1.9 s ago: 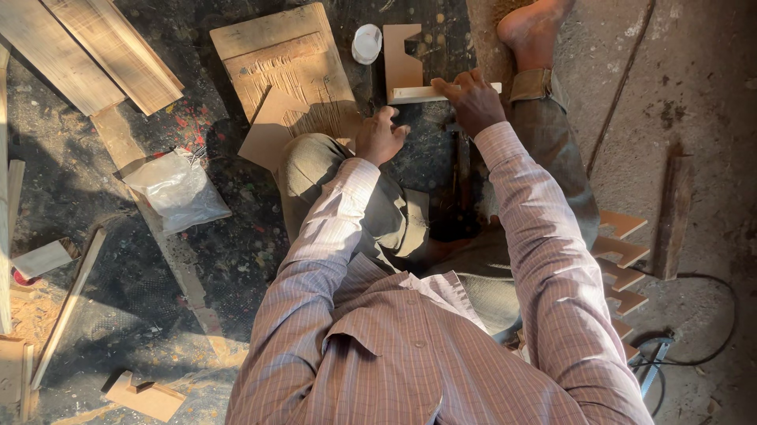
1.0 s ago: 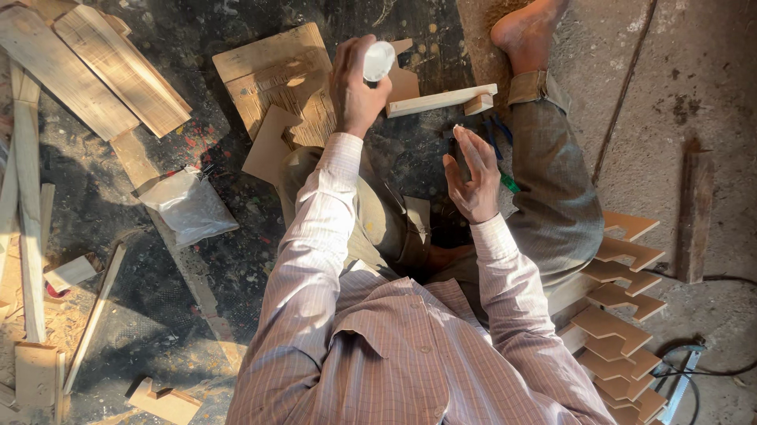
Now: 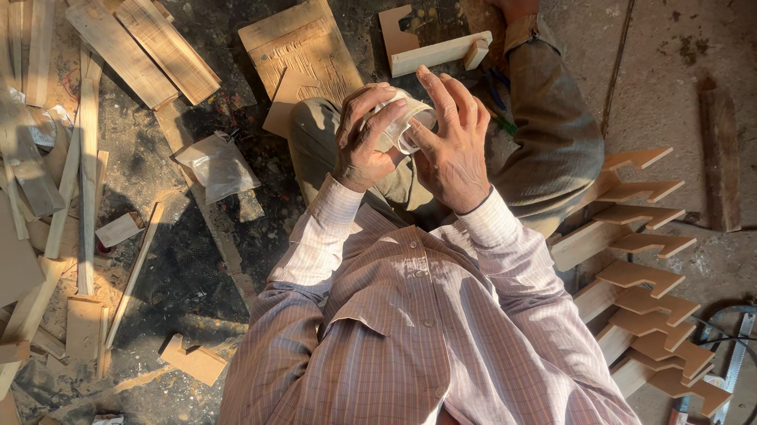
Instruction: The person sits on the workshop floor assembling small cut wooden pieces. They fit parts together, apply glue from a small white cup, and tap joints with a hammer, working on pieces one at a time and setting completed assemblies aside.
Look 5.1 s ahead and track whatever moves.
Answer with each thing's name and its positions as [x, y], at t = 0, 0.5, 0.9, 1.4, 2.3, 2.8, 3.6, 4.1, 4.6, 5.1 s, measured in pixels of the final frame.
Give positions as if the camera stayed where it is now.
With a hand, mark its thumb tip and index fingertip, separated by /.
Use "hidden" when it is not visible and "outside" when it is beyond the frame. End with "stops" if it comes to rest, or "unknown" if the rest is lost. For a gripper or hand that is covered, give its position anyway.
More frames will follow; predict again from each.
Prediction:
small white glue cup: [406, 123] [401, 125] [364, 107] [344, 92] [344, 88] [342, 84] stops
left hand: [416, 127]/[403, 101] [406, 135]/[392, 100] [370, 111]/[345, 81] [349, 91]/[323, 63] [348, 83]/[323, 51] [347, 81]/[322, 46] [344, 77]/[320, 42] [346, 75]/[322, 40] stops
right hand: [415, 137]/[402, 117] [421, 166]/[410, 142] [428, 132]/[428, 95] [406, 86]/[395, 38] [390, 88]/[403, 32] [384, 79]/[407, 18] [387, 81]/[398, 23] [416, 70]/[410, 15] [428, 62]/[414, 20] [405, 71]/[400, 19]

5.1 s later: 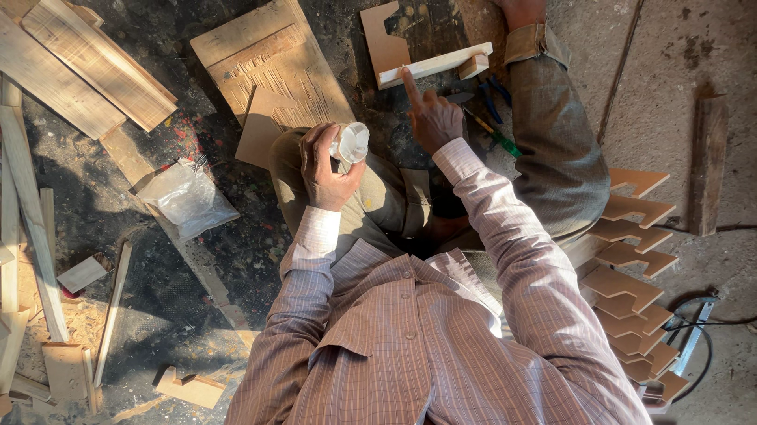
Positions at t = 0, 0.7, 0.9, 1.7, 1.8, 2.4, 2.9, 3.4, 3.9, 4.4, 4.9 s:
small white glue cup: [350, 143] [349, 141] [349, 127] [348, 18] stops
notched brown MDF panel: [261, 128] [261, 128] [261, 128] [254, 96] [233, 89] [228, 110] [391, 34] [401, 24] stops
left hand: [359, 150]/[336, 126] [357, 150]/[334, 124] [360, 136]/[334, 111] [325, 55]/[288, 20] [294, 101]/[256, 78] [229, 135]/[230, 128] [385, 67]/[384, 62] [396, 38]/[396, 31] [404, 66]/[393, 28] [399, 65]/[401, 51] [396, 77]/[382, 45]
right hand: [410, 116]/[407, 70] [417, 108]/[424, 82] [427, 137]/[440, 103] [429, 145]/[444, 111] [426, 147]/[441, 112] [428, 164]/[444, 131] [437, 55]/[457, 3] [412, 35]/outside [413, 37]/outside [407, 47]/outside [404, 49]/outside

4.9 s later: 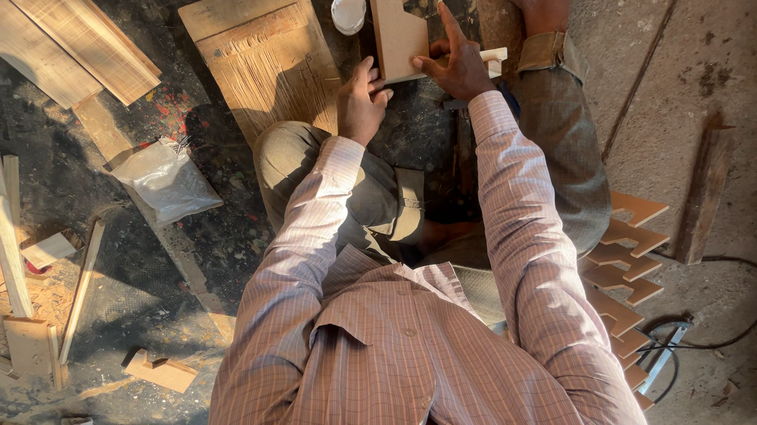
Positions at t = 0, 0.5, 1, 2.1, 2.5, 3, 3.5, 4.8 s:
notched brown MDF panel: [401, 37] [402, 38] [401, 39] [401, 39] [401, 39] [400, 38] [399, 37] [399, 12]
left hand: [390, 88]/[379, 52] [395, 88]/[386, 67] [390, 69]/[394, 64] [391, 65]/[393, 66] [391, 66]/[394, 64] [390, 64]/[395, 62] [383, 75]/[389, 51] [176, 124]/[170, 122]
right hand: [401, 60]/outside [401, 60]/outside [399, 62]/outside [410, 39]/outside [399, 55]/outside [396, 56]/outside [397, 55]/outside [409, 42]/outside

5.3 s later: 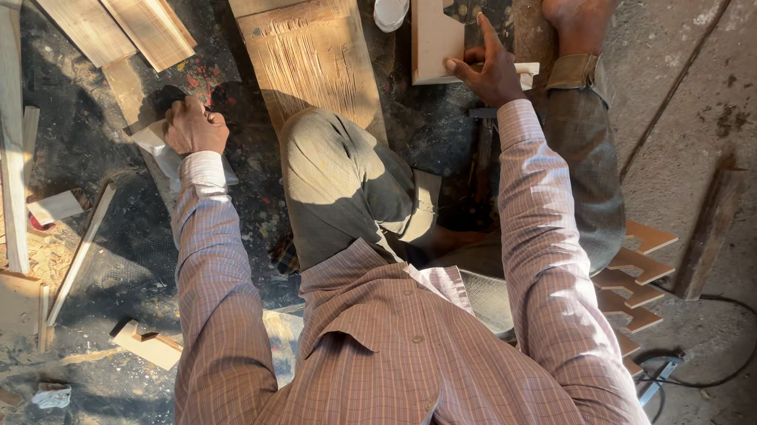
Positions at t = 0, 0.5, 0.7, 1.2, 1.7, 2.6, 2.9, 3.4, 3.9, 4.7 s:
wooden-handled hammer: [484, 141] [484, 141] [484, 141] [484, 141] [484, 141] [484, 141] [484, 141] [484, 140] [489, 115] [464, 95]
left hand: [210, 106]/[200, 104] [203, 87]/[202, 74] [280, 66]/[279, 57] [422, 66]/[423, 63] [424, 70]/[424, 71] [426, 72]/[430, 69] [425, 74]/[431, 72] [421, 78]/[427, 73] [426, 78]/[428, 59] [425, 80]/[427, 59]
right hand: [440, 59]/outside [437, 60]/outside [438, 60]/[480, 1] [439, 60]/outside [438, 59]/[477, 2] [436, 57]/outside [435, 61]/[478, 0] [469, 164]/[520, 135] [472, 153]/[495, 134] [463, 129]/[490, 94]

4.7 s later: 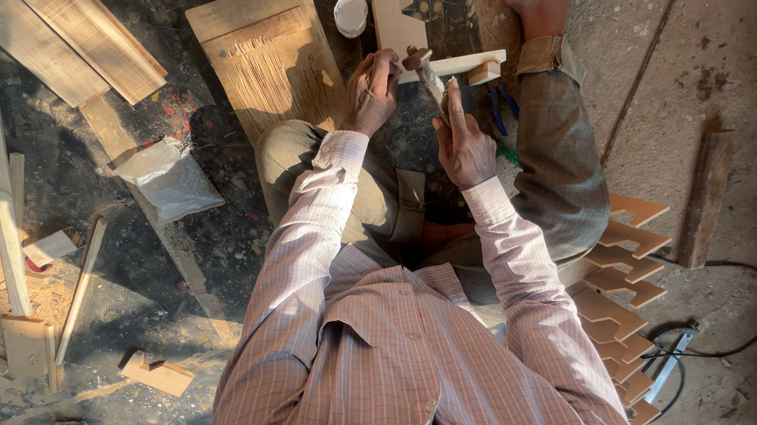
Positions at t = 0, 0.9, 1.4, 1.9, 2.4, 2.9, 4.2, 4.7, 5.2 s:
wooden strip with attached notched panel: [440, 67] [440, 67] [440, 67] [418, 74] [421, 74] [420, 73] [421, 75] [423, 75] [428, 72]
wooden-handled hammer: [432, 85] [434, 85] [439, 77] [439, 30] stops
left hand: [394, 76]/[392, 55] [396, 73]/[390, 54] [397, 73]/[391, 54] [394, 84]/[386, 48] [399, 80]/[398, 52] [394, 75]/[394, 51] [391, 91]/[387, 70] [405, 52]/[395, 36] [401, 55]/[391, 46]
right hand: [436, 120]/[456, 81] [437, 121]/[454, 85] [441, 112]/[461, 74] [416, 62]/[456, 12] [415, 61]/[451, 11] [414, 59]/[447, 8] [412, 58]/[446, 7] [413, 60]/[447, 9] [404, 80]/[453, 13]

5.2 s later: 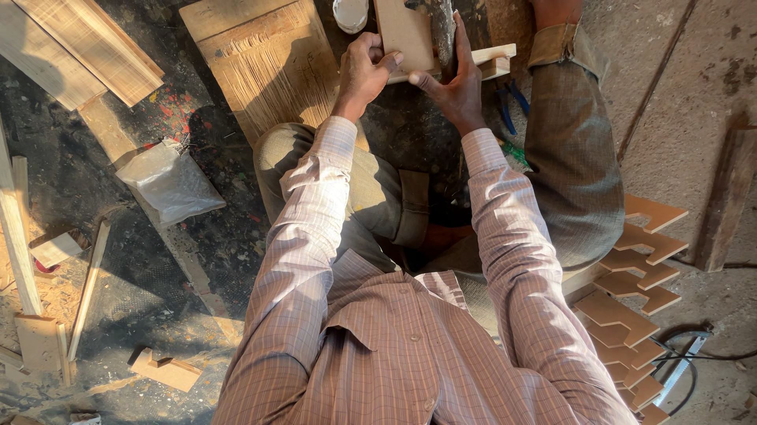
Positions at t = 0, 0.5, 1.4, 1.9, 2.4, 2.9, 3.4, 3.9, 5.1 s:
wooden-handled hammer: [442, 27] [437, 24] [442, 80] [420, 97] [444, 90] [441, 94] [434, 84] [442, 95] [423, 99]
right hand: [406, 78]/[458, 5] [384, 82]/[460, 13] [437, 118]/[463, 81] [429, 129]/[448, 91] [439, 129]/[466, 98] [431, 125]/[449, 89] [435, 120]/[458, 83] [432, 125]/[452, 92] [429, 128]/[445, 93]

